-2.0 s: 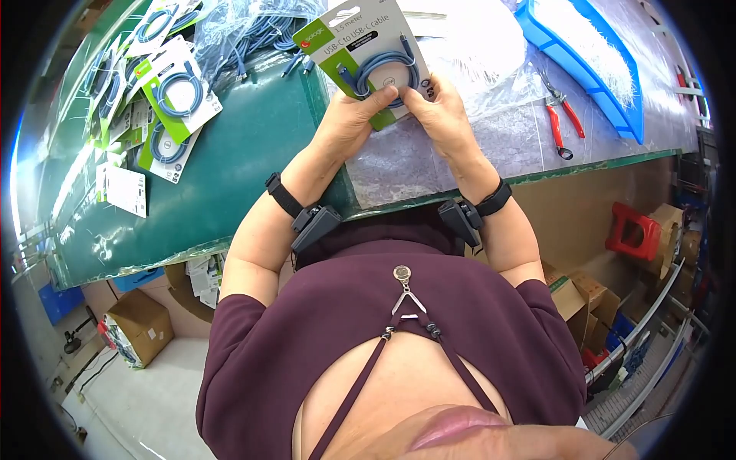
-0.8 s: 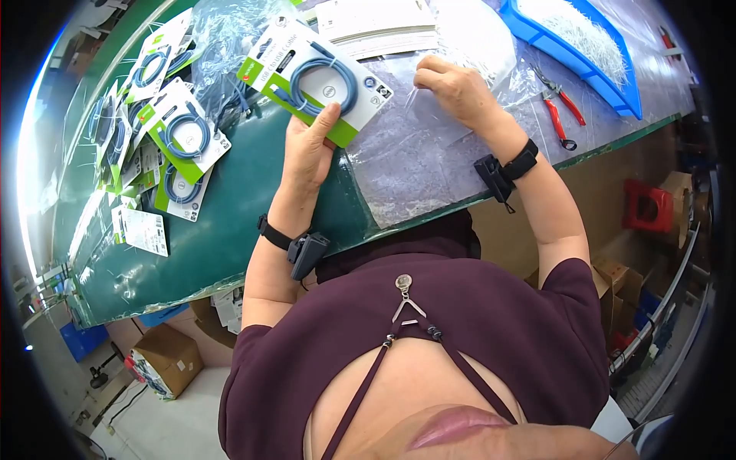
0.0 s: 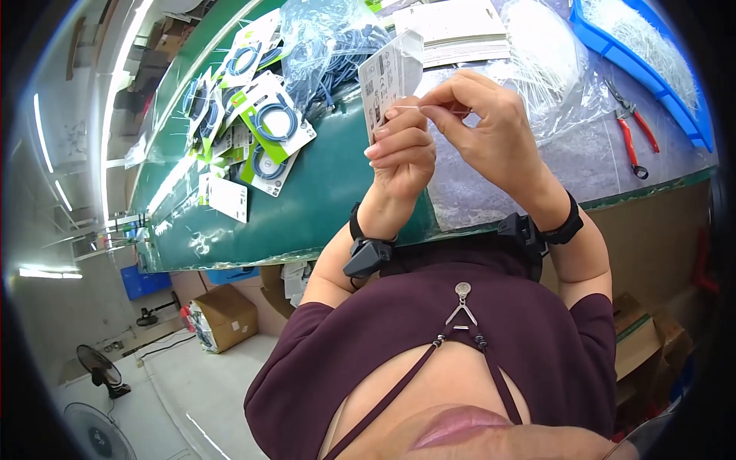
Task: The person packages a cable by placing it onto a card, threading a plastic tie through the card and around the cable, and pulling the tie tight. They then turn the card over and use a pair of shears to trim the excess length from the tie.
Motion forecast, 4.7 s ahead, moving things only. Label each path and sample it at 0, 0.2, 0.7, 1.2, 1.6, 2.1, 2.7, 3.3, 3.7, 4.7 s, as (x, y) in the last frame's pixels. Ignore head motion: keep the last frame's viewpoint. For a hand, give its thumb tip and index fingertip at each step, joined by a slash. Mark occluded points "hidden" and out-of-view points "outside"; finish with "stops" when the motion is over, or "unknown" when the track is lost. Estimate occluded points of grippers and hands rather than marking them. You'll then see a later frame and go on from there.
green and white card with blue cable tied on: (389, 86) (396, 85) (396, 87) (394, 91) (392, 91) (389, 94) (418, 80) (409, 77) (508, 156) (488, 188)
left hand: (387, 104)/(385, 113) (398, 111)/(392, 115) (394, 109)/(393, 116) (380, 101)/(396, 120) (396, 115)/(391, 119) (378, 104)/(390, 122) (406, 102)/(445, 97) (445, 119)/(445, 103) (436, 125)/(442, 103) (455, 148)/(447, 114)
right hand: (436, 107)/(435, 102) (434, 107)/(435, 102) (430, 108)/(431, 104) (431, 115)/(429, 111) (434, 115)/(431, 111) (423, 119)/(430, 117) (464, 112)/(461, 93) (481, 139)/(466, 132) (474, 143)/(468, 113) (488, 166)/(479, 113)

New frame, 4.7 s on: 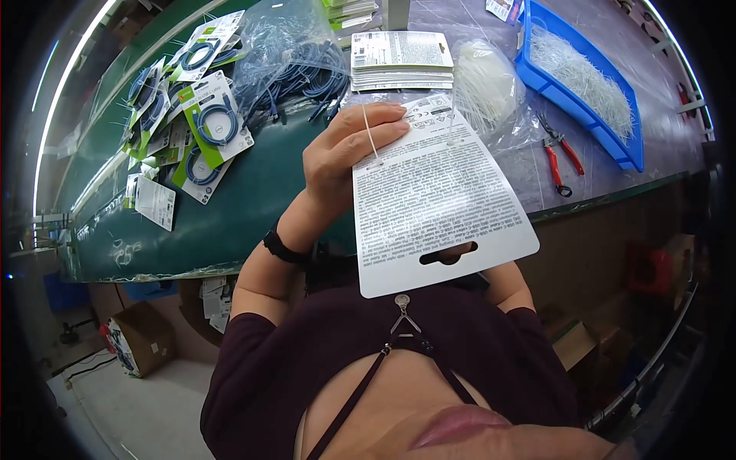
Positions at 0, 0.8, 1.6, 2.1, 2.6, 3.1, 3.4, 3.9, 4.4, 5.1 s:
green and white card with blue cable tied on: (435, 193) (433, 213) (434, 218) (432, 218) (372, 78) (388, 78) (397, 80) (406, 88) (377, 84) (389, 110)
white plastic zip tie: hidden hidden hidden hidden (427, 127) (395, 115) (395, 116) (398, 121) (394, 123) (398, 138)
left hand: (407, 158)/(407, 126) (405, 171)/(409, 148) (405, 174)/(414, 157) (403, 165)/(405, 144) (394, 120)/(381, 98) (391, 123)/(382, 102) (392, 126)/(380, 101) (394, 129)/(385, 107) (395, 128)/(387, 104) (396, 147)/(398, 127)
right hand: (435, 174)/(430, 130) (448, 151)/(436, 126) (456, 135)/(444, 122) (462, 138)/(451, 128) (440, 125)/(441, 119) (413, 123)/(410, 114) (411, 122)/(409, 117) (414, 127)/(411, 119) (411, 119)/(410, 114) (410, 138)/(406, 133)

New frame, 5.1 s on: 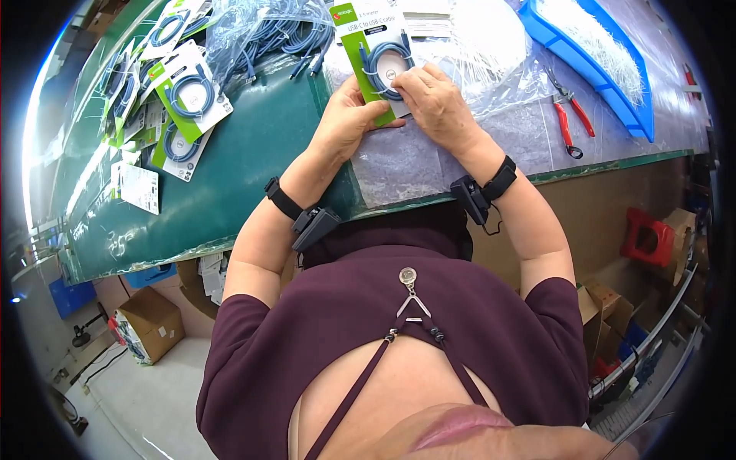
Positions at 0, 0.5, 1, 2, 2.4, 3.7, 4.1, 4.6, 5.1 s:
green and white card with blue cable tied on: (379, 60) (366, 54) (359, 50) (370, 47) (374, 46) (388, 65) (383, 57) (381, 60) (377, 56)
white plastic zip tie: (391, 90) (418, 85) (412, 94) (399, 88) (397, 91) (403, 121) (405, 108) (405, 116) (397, 106)
left hand: (389, 100)/(390, 78) (392, 94)/(383, 70) (388, 93)/(379, 64) unknown
right hand: (405, 90)/(401, 84) (425, 94)/(428, 86) (425, 102)/(427, 95) (416, 94)/(416, 86) (415, 97)/(415, 89) (413, 103)/(417, 67) (414, 109)/(413, 85) (409, 104)/(410, 81) (408, 101)/(400, 81)

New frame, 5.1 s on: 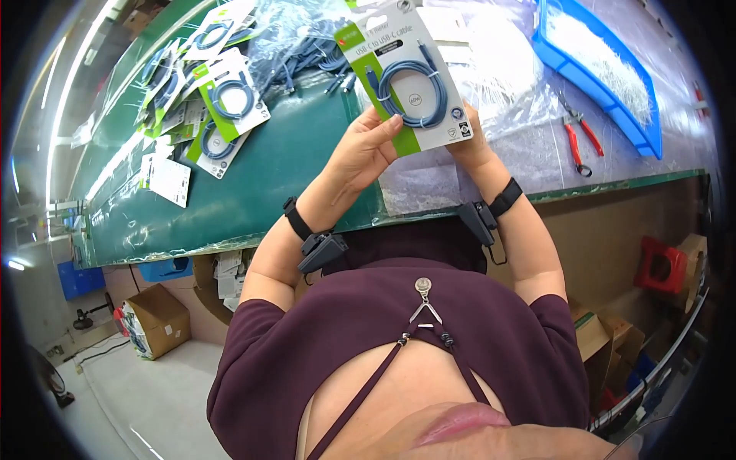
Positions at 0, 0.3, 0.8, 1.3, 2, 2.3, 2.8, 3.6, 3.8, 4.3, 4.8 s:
green and white card with blue cable tied on: (405, 78) (393, 79) (195, 20) (224, 21) (207, 34) stops
white plastic zip tie: (421, 122) (396, 128) hidden hidden hidden hidden hidden hidden hidden hidden hidden
green and white backing card: (440, 25) (440, 25) (440, 25) (440, 25) (441, 12) (438, 62) (426, 74) (417, 107) (413, 163) (432, 191) (400, 140)
coiled blue USB cable: hidden hidden hidden hidden hidden hidden (289, 47) (339, 92) (379, 111) (453, 90) (382, 107)
left hand: (398, 118)/(408, 98) (365, 113)/(374, 92) (186, 32)/(167, 17) (215, 14)/(215, 2) (392, 43)/(388, 26) (383, 76)/(394, 80) (276, 55)/(273, 39) (295, 76)/(313, 69) (359, 90)/(369, 84) (402, 185)/(414, 140) (390, 117)/(395, 105)
right hand: (431, 118)/(424, 99) (436, 103)/(432, 98) (426, 106)/(427, 105) (424, 108)/(427, 106) (424, 110)/(426, 106) (440, 94)/(434, 95) (444, 91)/(437, 94) (429, 94)/(423, 83) (420, 125)/(405, 113) (464, 130)/(446, 119) (486, 145)/(496, 128)

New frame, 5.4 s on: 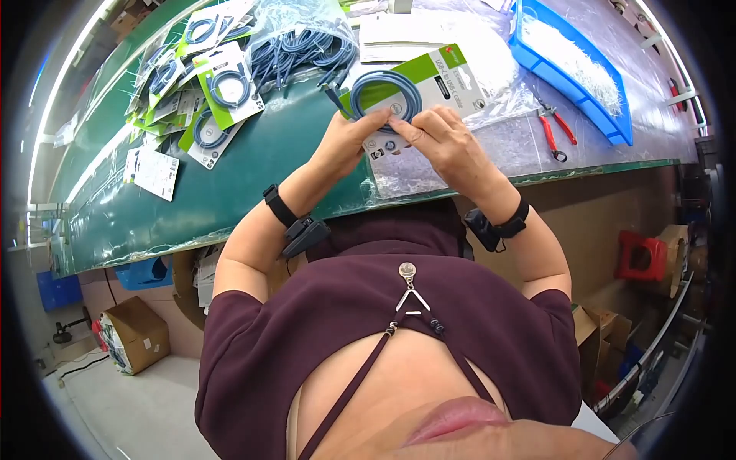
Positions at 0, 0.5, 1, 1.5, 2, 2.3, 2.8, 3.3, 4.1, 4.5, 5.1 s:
green and white backing card: (414, 98) (418, 118) (415, 134) (413, 141) (396, 110) (400, 117) (420, 136) (414, 135) (403, 128) (397, 117) (399, 122)
coiled blue USB cable: (385, 101) (390, 115) (395, 124) (407, 136) (380, 106) (387, 109) (408, 130) (408, 129) (393, 124) (393, 120) (398, 121)
left hand: (385, 109)/(394, 103) (385, 121)/(395, 119) (389, 132)/(392, 125) (404, 139)/(405, 130) (379, 108)/(385, 107) (383, 111)/(390, 113) (396, 126)/(400, 126) (398, 126)/(401, 126) (385, 125)/(387, 123) (382, 117)/(386, 109) (384, 115)/(388, 108)
right hand: (421, 142)/(395, 120) (421, 161)/(395, 136) (384, 98)/(362, 75) (360, 100)/(353, 103) (394, 128)/(389, 109) (409, 138)/(402, 125) (411, 80)/(403, 74) (410, 84)/(405, 75) (405, 143)/(369, 109) (406, 140)/(379, 98) (408, 148)/(400, 108)

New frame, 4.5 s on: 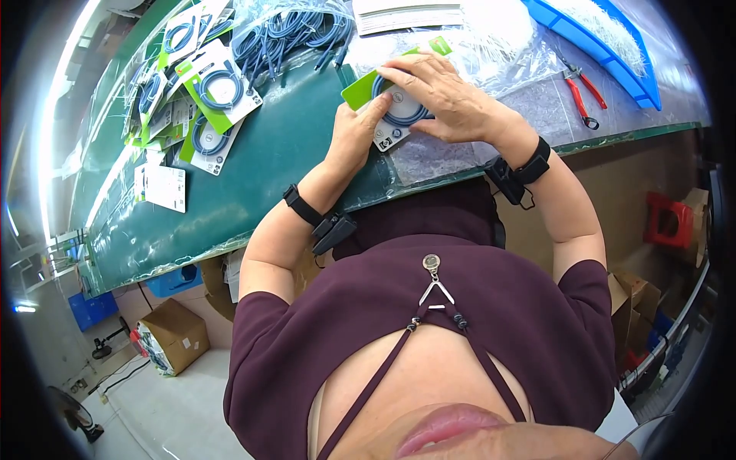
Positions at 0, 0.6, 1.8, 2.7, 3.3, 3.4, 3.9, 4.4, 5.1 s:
green and white backing card: (405, 93) (408, 99) (405, 85) (431, 72) (406, 61) (411, 62) (419, 75) (420, 72) (429, 88)
coiled blue USB cable: (401, 98) (407, 98) (402, 77) (418, 75) (479, 48) (469, 56) (422, 77) (423, 74) (414, 75)
left hand: (388, 96)/(392, 85) (390, 93)/(394, 84) (381, 89)/(399, 83) (399, 102)/(399, 76) (376, 74)/(392, 63) (383, 76)/(396, 65) (399, 76)/(400, 70) (395, 79)/(403, 71) (411, 95)/(408, 80)
right hand: (418, 119)/(380, 76) (422, 128)/(406, 84) (427, 110)/(413, 95) (445, 112)/(426, 100) (506, 64)/(490, 41) (500, 42)/(480, 31) (433, 94)/(427, 64) (437, 106)/(428, 85) (436, 106)/(430, 92)

